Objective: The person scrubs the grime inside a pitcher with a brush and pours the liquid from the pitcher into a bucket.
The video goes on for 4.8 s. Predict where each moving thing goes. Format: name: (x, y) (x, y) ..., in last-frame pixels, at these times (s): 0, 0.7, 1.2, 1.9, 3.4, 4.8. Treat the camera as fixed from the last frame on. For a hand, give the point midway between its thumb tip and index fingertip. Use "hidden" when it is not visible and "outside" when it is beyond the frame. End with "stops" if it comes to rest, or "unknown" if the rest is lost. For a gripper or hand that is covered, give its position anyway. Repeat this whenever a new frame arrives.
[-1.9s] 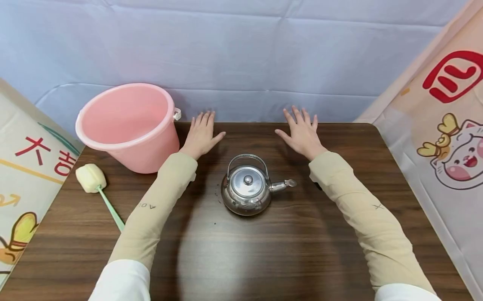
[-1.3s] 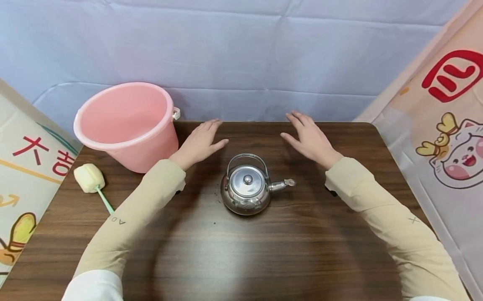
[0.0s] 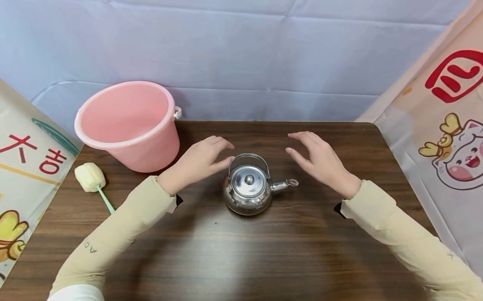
round metal teapot lid: (249, 181) (249, 181) (249, 181) (251, 183) (252, 179) (250, 154)
left hand: (239, 153) (251, 170) (258, 175) (259, 180) (259, 178) (258, 153)
right hand: (294, 144) (288, 164) (284, 176) (283, 183) stops

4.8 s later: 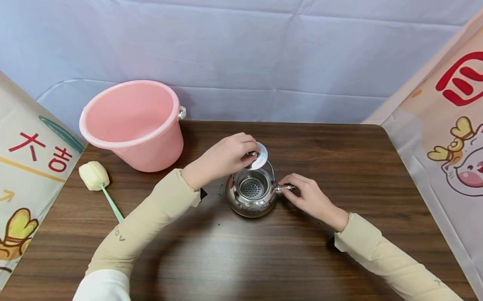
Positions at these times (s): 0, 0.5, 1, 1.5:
round metal teapot lid: (255, 156) (248, 144) (242, 139) (237, 139)
left hand: (263, 154) (256, 143) (249, 136) (243, 136)

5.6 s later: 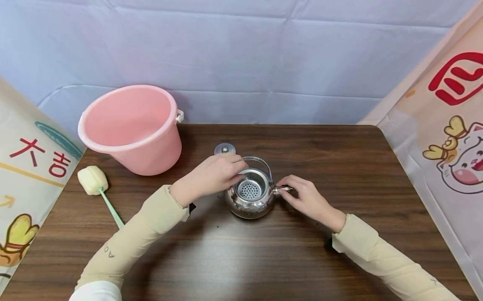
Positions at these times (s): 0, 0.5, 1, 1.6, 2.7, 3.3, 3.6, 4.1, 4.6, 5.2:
perforated metal tea strainer: (251, 186) (251, 186) (251, 186) (253, 185) (252, 185) (253, 184) (253, 182) (254, 174) (251, 163) (240, 148)
left hand: (250, 173) (256, 189) (258, 200) (257, 202) (255, 200) (255, 196) (256, 194) (257, 187) (254, 176) (244, 161)

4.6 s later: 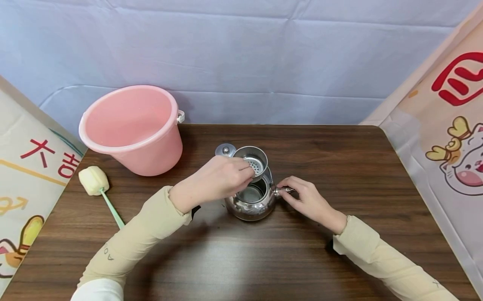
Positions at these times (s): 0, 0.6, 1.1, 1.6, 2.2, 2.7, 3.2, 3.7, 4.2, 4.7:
perforated metal tea strainer: (251, 164) (240, 149) (231, 141) (221, 137) (212, 137) (206, 140) (203, 144) (203, 148) stops
left hand: (254, 177) (244, 162) (234, 152) (226, 146) (217, 146) (212, 148) (209, 152) (209, 154) (211, 156) (211, 161)

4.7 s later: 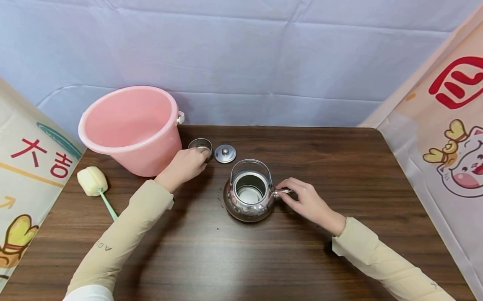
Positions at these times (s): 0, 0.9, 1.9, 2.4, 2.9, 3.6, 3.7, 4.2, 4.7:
left hand: (211, 162) (191, 181) (156, 186) (136, 190) (121, 202) (121, 214) (123, 216) stops

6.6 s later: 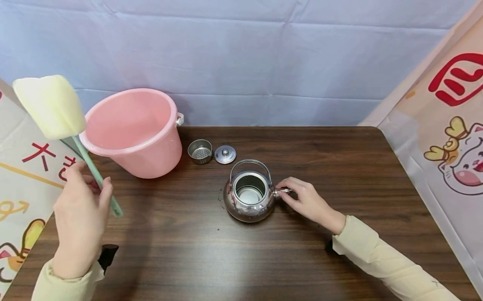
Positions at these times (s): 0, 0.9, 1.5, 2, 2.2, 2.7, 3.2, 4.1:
sponge brush with green handle: (75, 139) (153, 132) (205, 142) (214, 153) (213, 157) (211, 164) (210, 170) (216, 181)
left hand: (101, 170) (149, 163) (180, 162) (190, 161) (192, 161) (195, 163) (195, 168) (199, 174)

